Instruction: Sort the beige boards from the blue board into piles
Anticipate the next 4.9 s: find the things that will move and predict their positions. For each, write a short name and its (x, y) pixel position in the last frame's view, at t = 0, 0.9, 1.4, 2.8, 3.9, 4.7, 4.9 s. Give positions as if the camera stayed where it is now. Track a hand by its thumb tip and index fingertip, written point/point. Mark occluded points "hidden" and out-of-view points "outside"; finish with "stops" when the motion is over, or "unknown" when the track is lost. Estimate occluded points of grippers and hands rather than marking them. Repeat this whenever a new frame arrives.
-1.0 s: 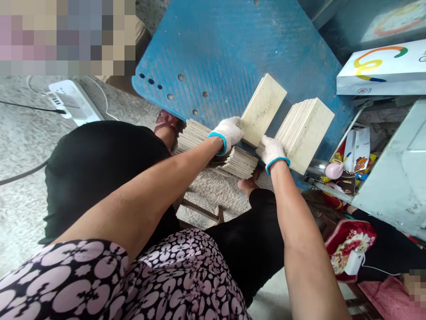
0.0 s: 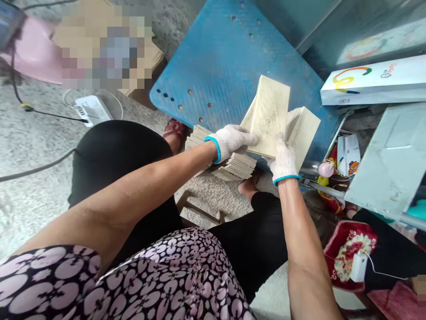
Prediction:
bunch of beige boards: (270, 116) (227, 187) (240, 209) (227, 180) hidden hidden hidden
bunch of beige boards: (248, 120) (248, 120) (248, 120) (248, 120) (257, 118) stops
left hand: (257, 141)/(254, 139) (234, 173)/(236, 162) (245, 224)/(245, 212) (226, 176)/(223, 172) (242, 146)/(242, 135) (244, 132)/(236, 135) (247, 126)/(238, 133)

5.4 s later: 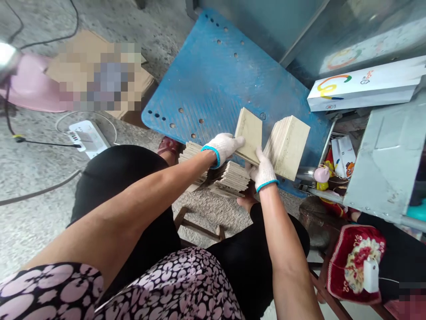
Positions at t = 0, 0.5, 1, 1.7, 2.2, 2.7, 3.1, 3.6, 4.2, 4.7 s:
bunch of beige boards: (249, 135) (254, 183) (271, 222) (244, 238) (231, 231) (222, 209) (221, 202) (220, 201) (220, 201) (221, 204)
left hand: (244, 141)/(240, 145) (238, 211)/(229, 206) (244, 296)/(244, 241) (255, 247)/(248, 212) (227, 245)/(234, 230) (206, 231)/(206, 221) (206, 234)/(207, 225) (206, 232)/(206, 225) (205, 226)/(206, 217) (206, 218)/(209, 211)
right hand: (257, 146)/(253, 146) (259, 225)/(259, 205) (260, 280)/(264, 249) (262, 242)/(271, 221) (233, 240)/(235, 228) (233, 212)/(230, 207) (230, 204)/(229, 202) (231, 202)/(229, 199) (224, 205)/(224, 199) (226, 207)/(225, 203)

